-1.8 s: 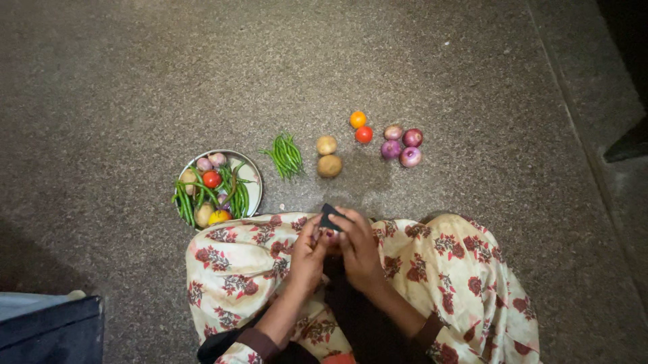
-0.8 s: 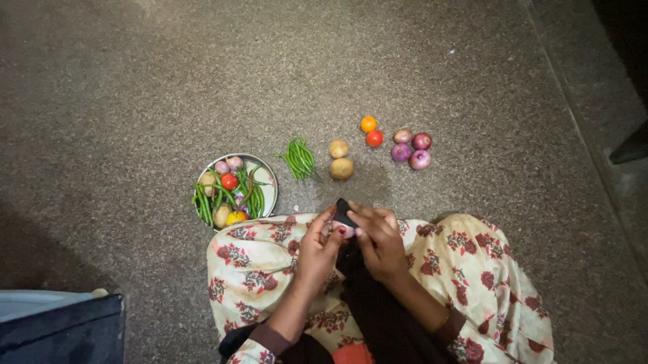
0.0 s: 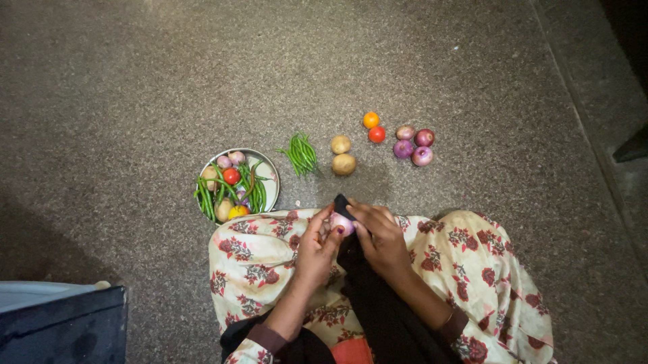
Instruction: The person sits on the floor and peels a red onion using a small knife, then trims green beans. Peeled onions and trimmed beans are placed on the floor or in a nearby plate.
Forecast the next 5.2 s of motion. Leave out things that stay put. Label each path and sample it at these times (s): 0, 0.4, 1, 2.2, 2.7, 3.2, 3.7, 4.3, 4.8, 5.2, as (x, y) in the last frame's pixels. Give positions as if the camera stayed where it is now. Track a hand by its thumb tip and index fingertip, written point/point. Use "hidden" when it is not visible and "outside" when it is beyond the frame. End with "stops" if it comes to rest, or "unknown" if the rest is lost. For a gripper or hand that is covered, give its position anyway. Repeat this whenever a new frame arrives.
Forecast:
small black cloth: (344, 207) (346, 206) (346, 207) (346, 207) (349, 206) (352, 206) (351, 207) (375, 205) (340, 217) (339, 218)
left hand: (340, 228)/(334, 205) (346, 235)/(336, 207) (346, 236)/(337, 207) (343, 231)/(336, 208) (344, 241)/(339, 209) (340, 233)/(334, 210) (346, 237)/(339, 211) (341, 233)/(339, 210) (334, 227)/(337, 222) (339, 230)/(334, 220)
right hand: (356, 224)/(351, 207) (361, 220)/(355, 207) (362, 222)/(355, 208) (359, 220)/(356, 207) (360, 217)/(353, 209) (364, 211)/(357, 206) (359, 215)/(356, 206) (375, 204)/(375, 193) (354, 230)/(348, 218) (358, 227)/(349, 217)

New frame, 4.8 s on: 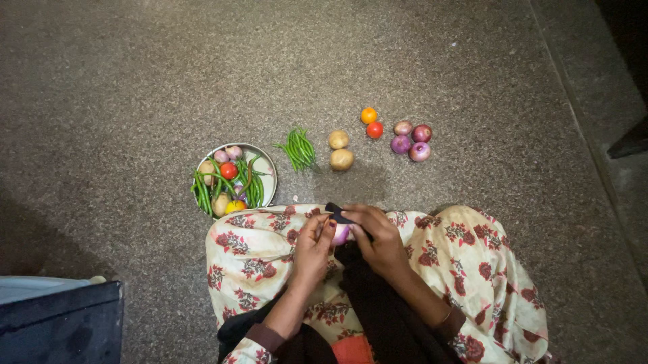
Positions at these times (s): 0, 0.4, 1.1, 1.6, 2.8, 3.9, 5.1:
small black cloth: (338, 213) (337, 214) (339, 210) (339, 211) (340, 207) (343, 203) (345, 202)
left hand: (332, 224)/(335, 219) (337, 227)/(332, 216) (336, 227)/(333, 213) (340, 228)/(332, 210) (341, 231)/(329, 208) (338, 228)/(332, 205) (342, 228)/(335, 203)
right hand: (352, 226)/(346, 215) (356, 224)/(347, 214) (357, 223)/(350, 208) (358, 223)/(350, 210) (356, 222)/(350, 207) (357, 219)/(355, 205) (359, 213)/(354, 202)

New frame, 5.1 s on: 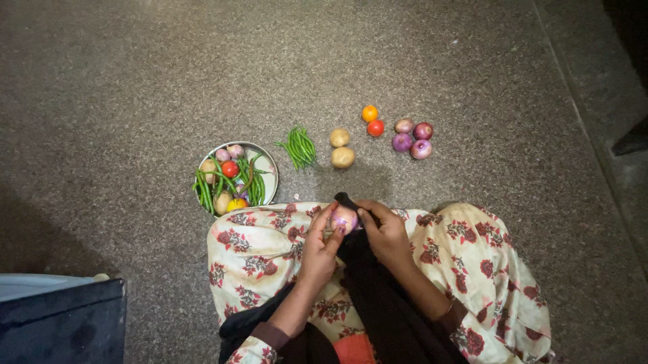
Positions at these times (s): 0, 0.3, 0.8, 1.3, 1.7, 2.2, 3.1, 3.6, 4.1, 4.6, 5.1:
small black cloth: (346, 201) (346, 201) (349, 201) (345, 200) (346, 201) (348, 200) (352, 199) (351, 199) (356, 197) stops
right hand: (361, 212)/(356, 201) (356, 219)/(356, 205) (359, 209)/(356, 207) (358, 216)/(355, 204) (360, 216)/(356, 204) (361, 212)/(357, 203) (365, 214)/(364, 197) (359, 217)/(361, 215) (365, 208)/(364, 206) stops

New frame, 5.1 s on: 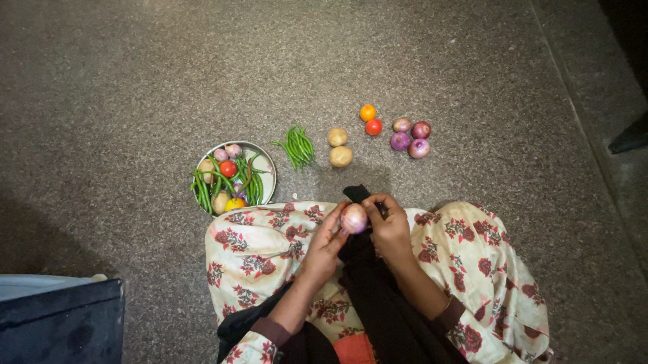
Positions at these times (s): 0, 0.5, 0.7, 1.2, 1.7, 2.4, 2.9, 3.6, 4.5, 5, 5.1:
red onion: (353, 217) (350, 222) (350, 223) (351, 220) (342, 216) (350, 221) (347, 225) (346, 227) (343, 225) stops
small black cloth: (357, 195) (354, 197) (353, 196) (355, 196) (348, 194) (356, 194) (351, 198) (371, 197) (355, 206) stops
right hand: (366, 204)/(365, 204) (361, 205)/(362, 205) (360, 204)/(362, 204) (363, 204)/(362, 204) (354, 219)/(355, 207) (367, 202)/(365, 200) (359, 205)/(359, 203) (373, 202)/(374, 202) (360, 219)/(364, 217) stops

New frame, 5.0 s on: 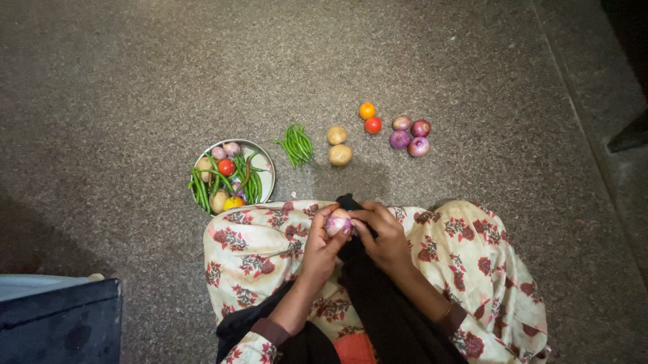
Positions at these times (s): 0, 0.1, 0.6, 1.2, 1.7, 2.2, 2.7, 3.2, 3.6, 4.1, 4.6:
small black cloth: (349, 204) (350, 203) (351, 203) (354, 202) (360, 202) (350, 206) (351, 203) (356, 201) (356, 200) (362, 198) (368, 198)
left hand: (346, 227)/(338, 206) (347, 227)/(339, 207) (348, 230)/(341, 208) (351, 232)/(347, 210) (331, 230)/(339, 213) (335, 229)/(335, 211) (345, 226)/(336, 208) (345, 227)/(338, 209) (347, 223)/(338, 203) (332, 221)/(334, 205) (331, 223)/(333, 203)
right hand: (356, 223)/(355, 212) (356, 222)/(355, 211) (358, 216)/(358, 211) (359, 214)/(361, 213) (365, 210)/(366, 210) (350, 229)/(353, 213) (354, 226)/(354, 208) (365, 216)/(361, 208) (361, 212)/(364, 212) (370, 204)/(364, 208) (367, 208)/(368, 208)

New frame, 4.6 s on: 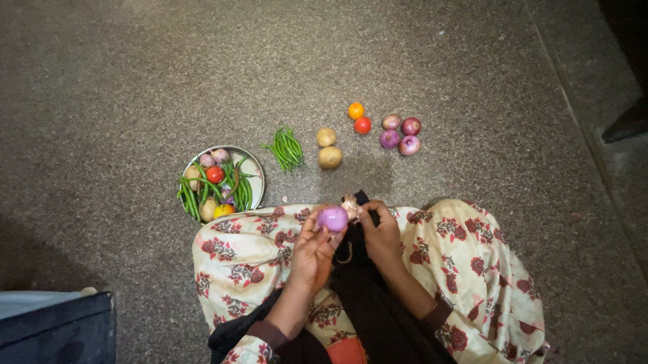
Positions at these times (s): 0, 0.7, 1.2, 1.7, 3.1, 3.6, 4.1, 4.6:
red onion: (333, 218) (331, 217) (336, 226) (338, 228) (339, 232) (340, 231) (338, 230) (336, 218)
small black cloth: (361, 200) (412, 194) (351, 208) (351, 210) (346, 209) (349, 207) (348, 207) (407, 186)
piece of onion skin: (350, 208) (383, 182) stops
left hand: (324, 226)/(326, 206) (327, 225)/(322, 209) (348, 232)/(336, 213) (348, 233)/(339, 214) (332, 222)/(337, 217) (335, 225)/(337, 217) (337, 224)/(336, 215) (326, 218)/(333, 207)
right hand: (361, 210)/(362, 210) (404, 193)/(408, 183) (353, 229)/(350, 215) (354, 227)/(352, 217) (353, 228)/(347, 217) (358, 221)/(354, 215) (356, 219)/(358, 216) (405, 184)/(410, 169)

